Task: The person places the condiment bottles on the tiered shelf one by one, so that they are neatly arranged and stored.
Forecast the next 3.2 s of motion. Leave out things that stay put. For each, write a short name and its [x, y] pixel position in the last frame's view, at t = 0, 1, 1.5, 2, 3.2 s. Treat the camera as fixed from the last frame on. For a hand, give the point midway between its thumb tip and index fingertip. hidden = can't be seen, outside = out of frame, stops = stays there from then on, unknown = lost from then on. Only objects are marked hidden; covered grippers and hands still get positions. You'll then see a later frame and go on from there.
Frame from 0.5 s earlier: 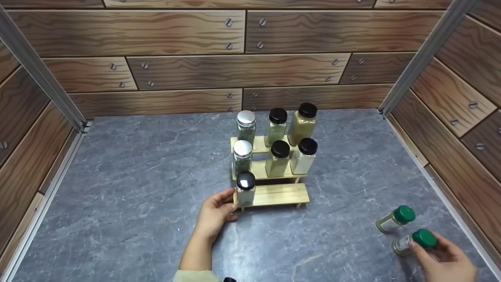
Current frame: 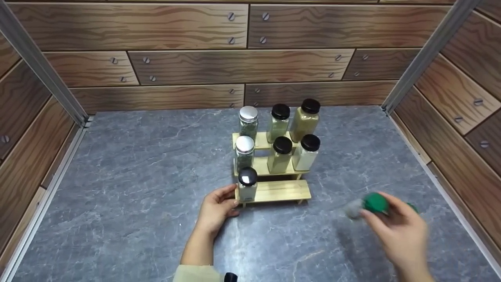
small spice jar with green cap: [366, 206] [281, 182] stops
small spice jar with green cap: [409, 210] [409, 210] [409, 210] [398, 216] [324, 175]
right hand: [372, 205] [287, 180] [355, 183] [410, 207] [331, 174]

